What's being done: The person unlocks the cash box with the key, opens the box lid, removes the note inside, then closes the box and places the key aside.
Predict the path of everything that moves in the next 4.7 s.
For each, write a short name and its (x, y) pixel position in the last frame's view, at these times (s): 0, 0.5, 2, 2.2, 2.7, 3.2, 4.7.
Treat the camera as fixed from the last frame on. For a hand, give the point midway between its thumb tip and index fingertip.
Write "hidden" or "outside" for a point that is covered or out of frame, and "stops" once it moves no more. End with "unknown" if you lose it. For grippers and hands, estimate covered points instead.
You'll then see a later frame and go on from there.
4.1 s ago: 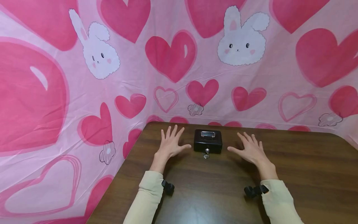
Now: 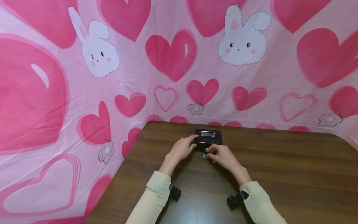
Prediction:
right hand: (207, 156) (208, 156) (222, 144) (223, 144) (224, 146) stops

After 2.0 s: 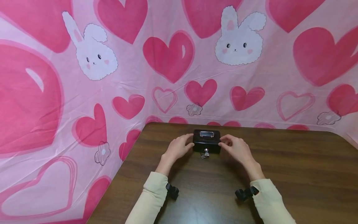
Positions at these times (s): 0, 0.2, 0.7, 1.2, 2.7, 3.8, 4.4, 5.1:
right hand: (220, 144) (222, 144) (222, 147) (221, 148) (221, 147) (222, 140) (222, 136) (220, 137)

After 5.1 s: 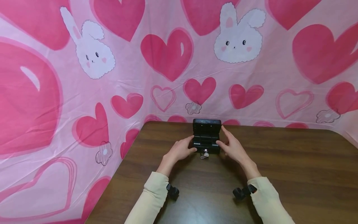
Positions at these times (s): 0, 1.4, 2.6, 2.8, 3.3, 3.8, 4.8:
right hand: (220, 135) (219, 136) (217, 144) stops

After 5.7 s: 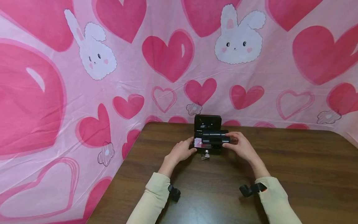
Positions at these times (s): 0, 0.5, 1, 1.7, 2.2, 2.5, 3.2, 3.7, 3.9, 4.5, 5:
black plastic coin tray: (216, 138) (222, 137) (232, 135) (242, 134) (240, 136) stops
right hand: (225, 140) (231, 140) (239, 138) (249, 138) (247, 139) (247, 139) (249, 131) (239, 130) (238, 130) (226, 134) (220, 138)

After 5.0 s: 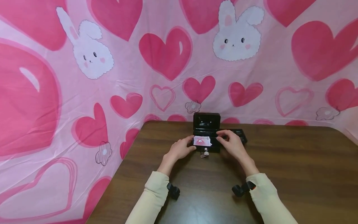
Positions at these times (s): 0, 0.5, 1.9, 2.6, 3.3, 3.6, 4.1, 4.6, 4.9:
right hand: (218, 136) (213, 138) (208, 141) (206, 140) (205, 140) (205, 141) (205, 142) (206, 139) (210, 136)

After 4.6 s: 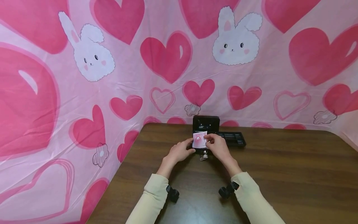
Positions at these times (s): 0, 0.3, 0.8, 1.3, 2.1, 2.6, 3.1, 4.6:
folded pink banknote: (200, 140) (202, 138) (209, 135) (216, 137) (226, 142) (231, 146) (231, 151) (230, 155)
right hand: (206, 142) (209, 139) (216, 136) (223, 134) (234, 137) (239, 142) (239, 148) (237, 148)

